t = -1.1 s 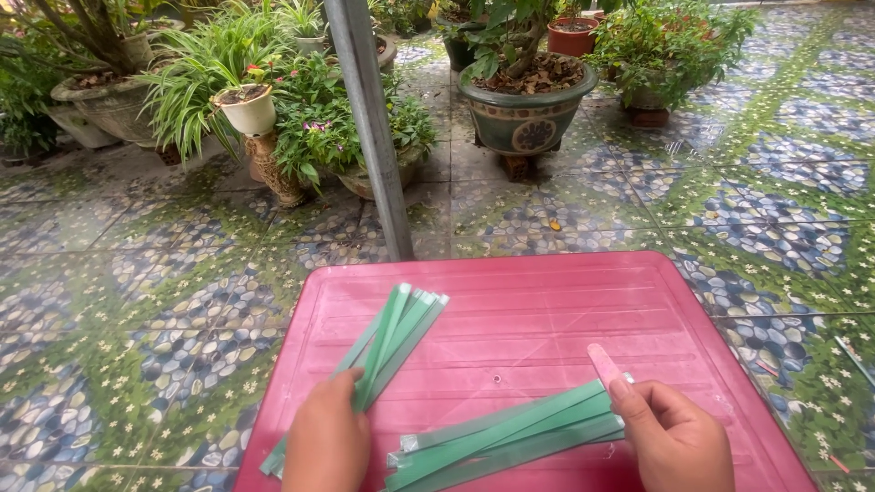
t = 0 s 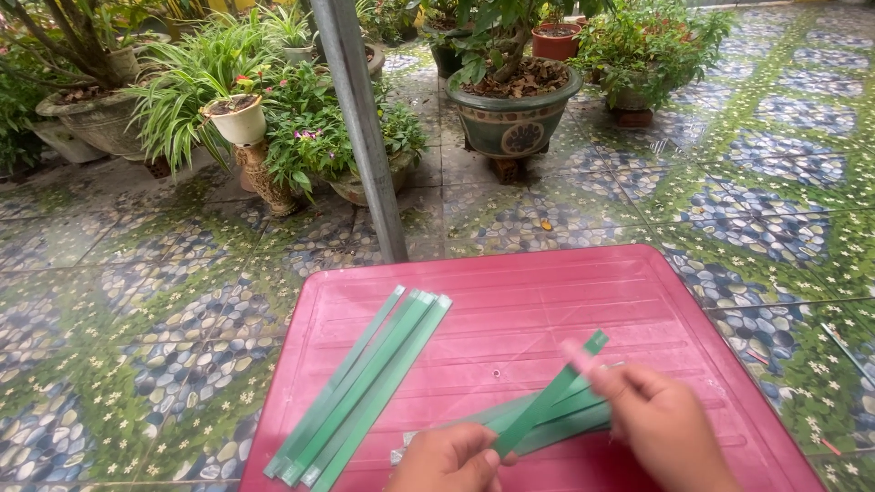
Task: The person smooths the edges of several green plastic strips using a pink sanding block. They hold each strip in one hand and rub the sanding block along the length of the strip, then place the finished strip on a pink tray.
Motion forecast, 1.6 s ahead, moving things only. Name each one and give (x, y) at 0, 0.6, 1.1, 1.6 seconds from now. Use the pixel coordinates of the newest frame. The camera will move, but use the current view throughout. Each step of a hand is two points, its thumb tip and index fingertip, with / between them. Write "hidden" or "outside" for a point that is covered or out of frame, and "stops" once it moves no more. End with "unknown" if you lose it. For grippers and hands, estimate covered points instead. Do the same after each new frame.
pink sanding block: (581, 359) (584, 359) (541, 391) (512, 414)
right hand: (590, 371)/(603, 414) (592, 369)/(617, 422) (530, 388)/(546, 441) (502, 414)/(553, 460)

